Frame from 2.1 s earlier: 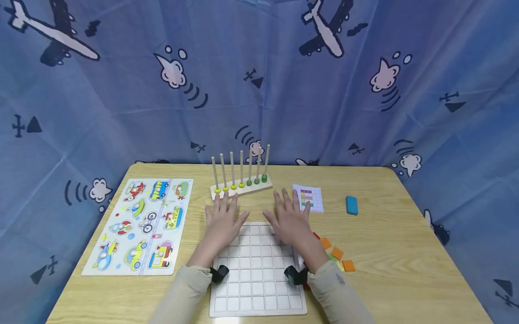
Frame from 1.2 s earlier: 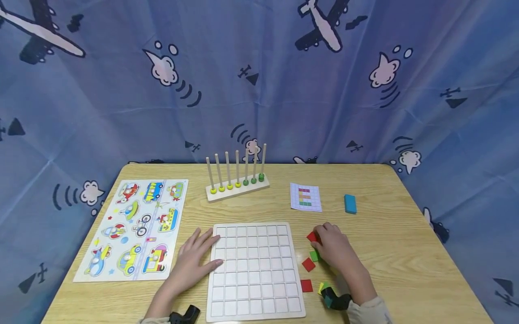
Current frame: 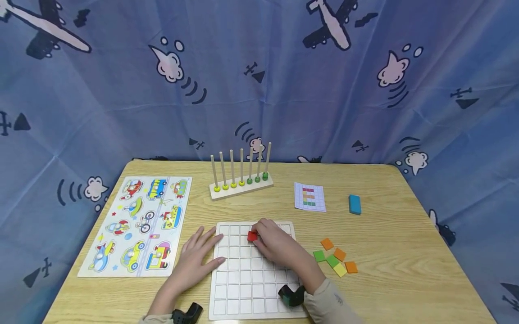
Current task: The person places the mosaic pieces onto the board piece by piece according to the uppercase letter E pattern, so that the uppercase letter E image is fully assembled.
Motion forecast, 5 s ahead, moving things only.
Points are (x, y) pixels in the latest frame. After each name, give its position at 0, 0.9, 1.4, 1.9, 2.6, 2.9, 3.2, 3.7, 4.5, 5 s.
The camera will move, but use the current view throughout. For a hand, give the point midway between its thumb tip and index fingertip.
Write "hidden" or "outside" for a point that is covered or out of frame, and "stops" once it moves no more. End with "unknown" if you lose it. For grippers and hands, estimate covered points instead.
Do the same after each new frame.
orange square mosaic tile: (327, 244) (327, 244) (327, 244) (327, 242) (322, 240) (316, 236) (298, 235) (262, 239) (255, 240) (256, 240)
right hand: (261, 236) (255, 240) (262, 237) (329, 240) (331, 240) (325, 236) (306, 235) (270, 239) (265, 240) (273, 238)

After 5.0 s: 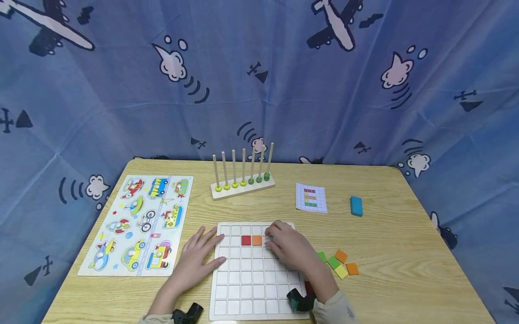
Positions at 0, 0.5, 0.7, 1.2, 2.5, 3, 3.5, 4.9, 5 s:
orange square mosaic tile: (341, 257) (340, 256) (340, 255) (340, 251) (269, 240) stops
right hand: (275, 239) (338, 250) (347, 255) (347, 250) (278, 241) (276, 240) (300, 239) (357, 264) (357, 262)

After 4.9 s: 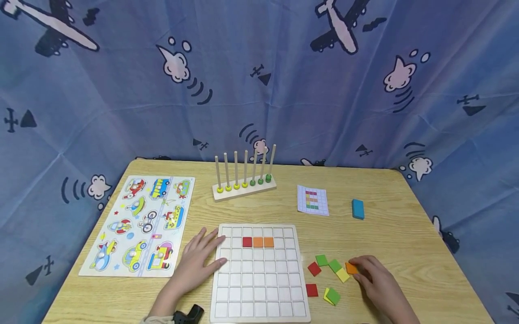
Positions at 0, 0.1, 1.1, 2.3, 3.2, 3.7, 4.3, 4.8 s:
orange square mosaic tile: (352, 268) (350, 266) (268, 250) (246, 254) stops
green square mosaic tile: (333, 295) (333, 295) (333, 295) (333, 295) (333, 293) (333, 292) (327, 283) (277, 266)
right hand: (359, 267) (358, 266) (278, 251) (256, 254) (324, 279) (336, 293) (331, 285) (286, 271)

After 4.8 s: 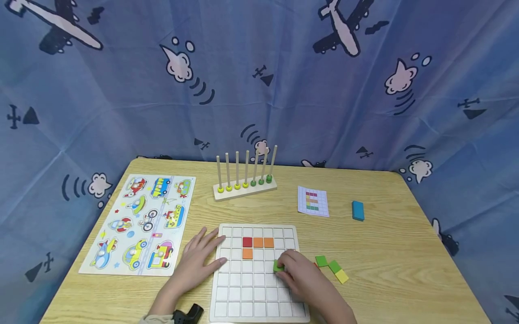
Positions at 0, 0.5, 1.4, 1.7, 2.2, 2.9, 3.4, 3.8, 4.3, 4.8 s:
green square mosaic tile: (277, 266) (251, 266) stops
yellow square mosaic tile: (342, 276) (342, 276) (342, 276) (342, 276) (342, 276) (342, 276) (338, 274) (344, 275) (308, 266) (267, 267)
right hand: (285, 271) (259, 271) (253, 268) (252, 268) (253, 269) (344, 268) (344, 272) (350, 275) (315, 267) (275, 269)

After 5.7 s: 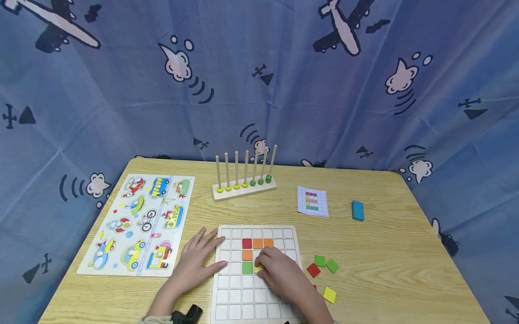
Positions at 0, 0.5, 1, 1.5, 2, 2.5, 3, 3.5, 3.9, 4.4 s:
green square mosaic tile: (332, 265) (332, 265) (332, 265) (332, 265) (332, 264) (316, 261) (279, 263) (271, 267) stops
right hand: (265, 270) (286, 261) (332, 259) (338, 266) (340, 263) (325, 264) (289, 265) (280, 269) (279, 268) (291, 261)

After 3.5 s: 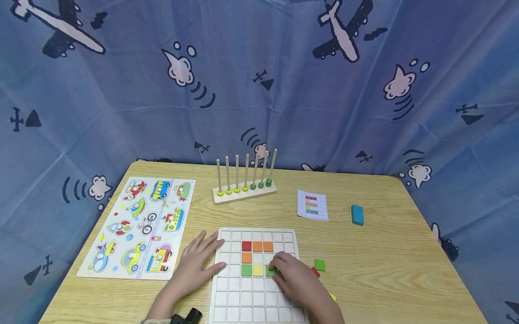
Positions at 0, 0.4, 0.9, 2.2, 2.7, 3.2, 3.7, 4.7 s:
green square mosaic tile: (319, 265) (319, 265) (319, 265) (317, 261) (288, 263) (255, 281) (246, 284) (246, 283)
right hand: (280, 273) (279, 272) (290, 265) (325, 261) (297, 266) (265, 283) (257, 287) (267, 277)

